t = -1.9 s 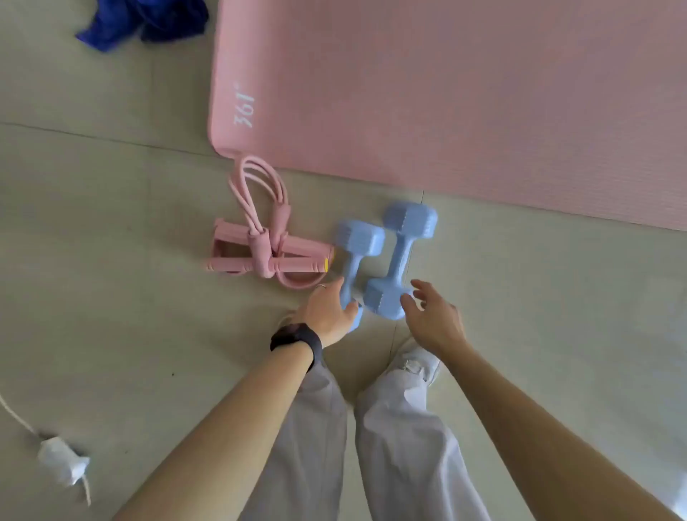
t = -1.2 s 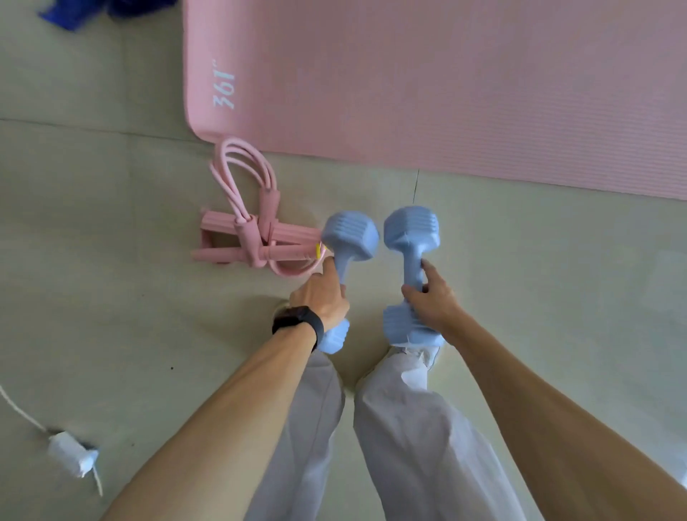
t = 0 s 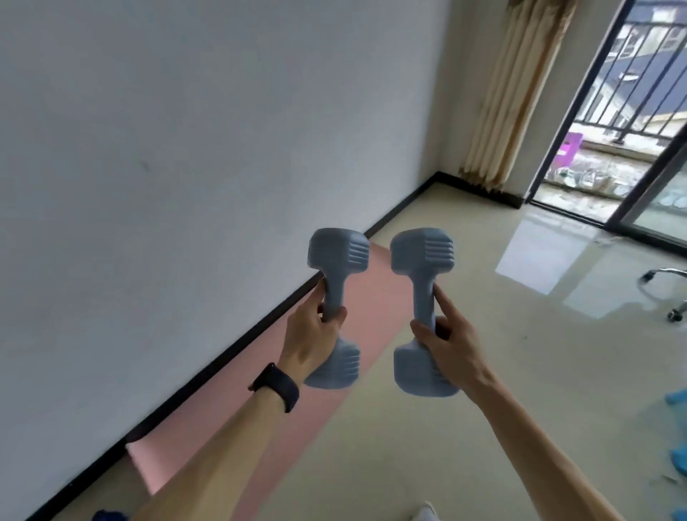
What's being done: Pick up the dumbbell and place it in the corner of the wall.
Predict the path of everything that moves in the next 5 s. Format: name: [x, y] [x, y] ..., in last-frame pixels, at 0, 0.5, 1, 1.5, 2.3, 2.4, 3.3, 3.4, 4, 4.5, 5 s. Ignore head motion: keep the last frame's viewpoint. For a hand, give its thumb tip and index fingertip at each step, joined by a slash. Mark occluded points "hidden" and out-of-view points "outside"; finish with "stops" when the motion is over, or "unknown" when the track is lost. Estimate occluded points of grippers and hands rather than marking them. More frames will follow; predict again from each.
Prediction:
light blue dumbbell: [334, 306] [496, 195] [529, 141] [542, 102] [539, 105] [535, 108] [524, 149] [519, 158] [499, 199] [500, 206] [500, 205]
light blue dumbbell: [424, 310] [606, 205] [642, 142] [632, 108] [600, 97] [592, 103] [550, 147] [545, 156] [520, 202] [515, 206] [515, 205]
left hand: [343, 309]/[343, 294] [511, 192]/[511, 188] [542, 135]/[543, 130] [550, 97]/[556, 90] [544, 101]/[547, 98] [540, 103]/[542, 101] [526, 147]/[524, 150] [520, 155]/[518, 159] [501, 199]/[499, 200] stops
right hand: [417, 322]/[429, 278] [592, 214]/[613, 179] [630, 150]/[649, 126] [623, 115]/[642, 99] [593, 106]/[602, 92] [586, 109]/[594, 102] [543, 150]/[546, 154] [539, 158]/[541, 163] [515, 205]/[517, 207] stops

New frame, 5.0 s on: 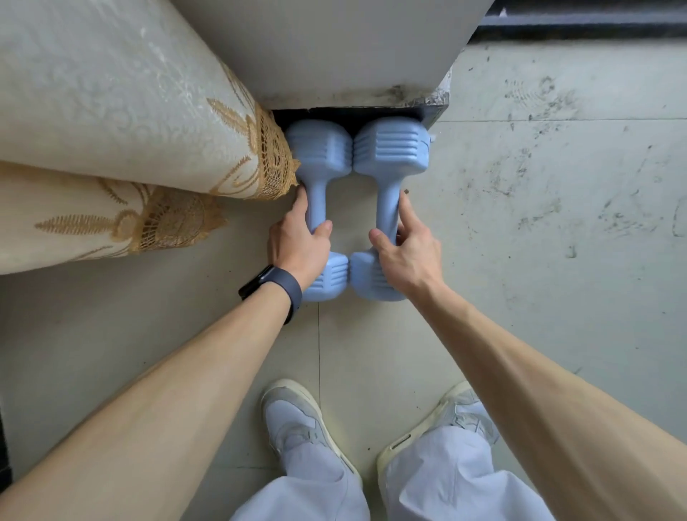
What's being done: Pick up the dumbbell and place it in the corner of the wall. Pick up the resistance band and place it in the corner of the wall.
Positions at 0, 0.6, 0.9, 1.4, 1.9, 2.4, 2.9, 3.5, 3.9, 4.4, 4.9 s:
left hand: [326, 219]/[302, 180] [345, 389]/[332, 313] unknown
right hand: [375, 229]/[399, 187] [485, 445]/[458, 347] unknown

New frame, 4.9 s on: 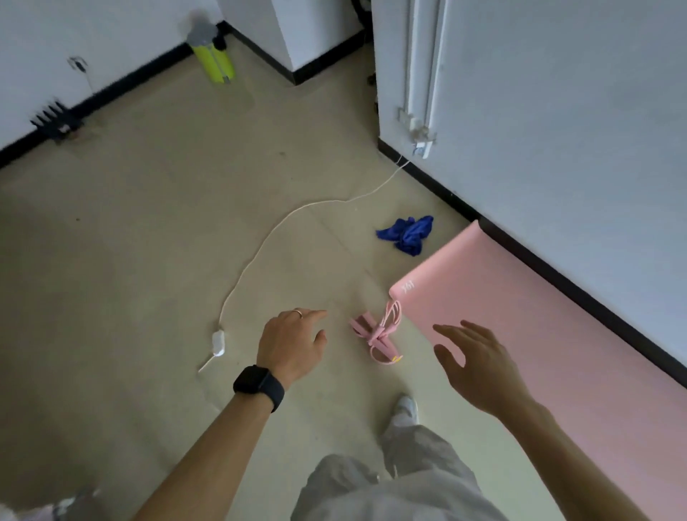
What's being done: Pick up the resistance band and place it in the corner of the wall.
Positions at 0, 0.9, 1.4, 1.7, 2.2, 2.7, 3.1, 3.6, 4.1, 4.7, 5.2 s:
pink pedal resistance band: [379, 334] [379, 334] [381, 333] [379, 332] [413, 319] [488, 299] [639, 412] hidden hidden hidden hidden
left hand: [321, 330]/[325, 309] [362, 314]/[374, 307] [362, 344]/[378, 337] [364, 332]/[371, 325] [396, 299]/[397, 293] [470, 242]/[479, 230] [647, 323]/[670, 306] unknown
right hand: [439, 346]/[435, 326] [382, 350]/[391, 349] [366, 360]/[377, 354] [372, 352]/[381, 357] [425, 344]/[431, 337] [517, 341]/[558, 348] [666, 505]/outside unknown

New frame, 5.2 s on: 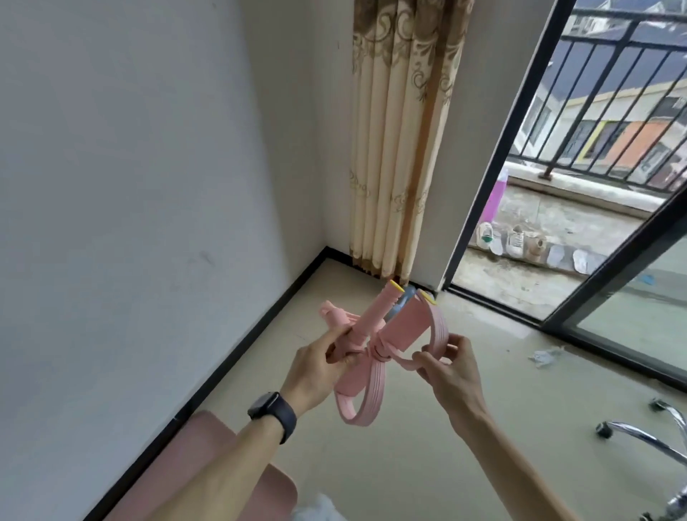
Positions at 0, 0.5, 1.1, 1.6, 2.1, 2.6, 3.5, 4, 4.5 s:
pink pedal resistance band: [378, 346] [348, 210] [359, 166] [360, 175] [354, 229] [358, 262] [366, 270] [363, 253] [363, 253]
left hand: [361, 352]/[359, 322] [360, 289]/[350, 239] [340, 243]/[357, 215] [336, 238]/[362, 233] [329, 276]/[341, 274] [341, 297]/[349, 291] [361, 293]/[363, 283] [347, 288]/[351, 281] [339, 226]/[340, 224]
right hand: [413, 355]/[430, 341] [382, 263]/[381, 247] [376, 231]/[378, 235] [360, 241]/[367, 241] [353, 280]/[358, 280] [364, 305]/[366, 299] [377, 309]/[382, 294] [372, 298]/[377, 287] [366, 222]/[366, 218]

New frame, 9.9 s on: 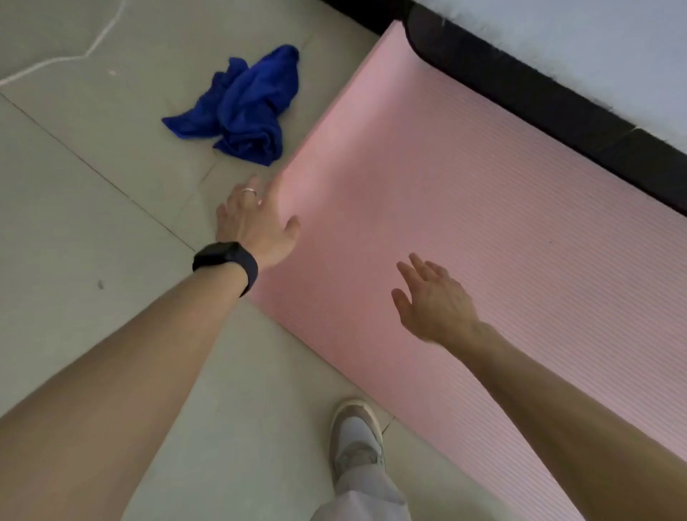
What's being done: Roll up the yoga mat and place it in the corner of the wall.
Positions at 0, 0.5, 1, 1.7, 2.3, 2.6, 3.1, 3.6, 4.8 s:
pink yoga mat: [494, 269] [444, 253] [416, 245] [436, 242] [440, 257] [439, 261] [444, 265] [465, 274] [553, 347]
left hand: [295, 218]/[274, 172] [309, 182]/[304, 172] [310, 197]/[305, 193] [330, 198]/[322, 186] [340, 204]/[328, 184] [352, 221]/[332, 193] [354, 229]/[335, 202] [388, 268]/[361, 238] [478, 330]/[443, 291]
right hand: [393, 287]/[400, 256] [360, 254]/[365, 223] [314, 168]/[327, 177] [337, 185]/[340, 188] [361, 200]/[359, 176] [373, 202]/[369, 180] [371, 205]/[375, 178] [372, 215]/[371, 189] [507, 292]/[508, 278]

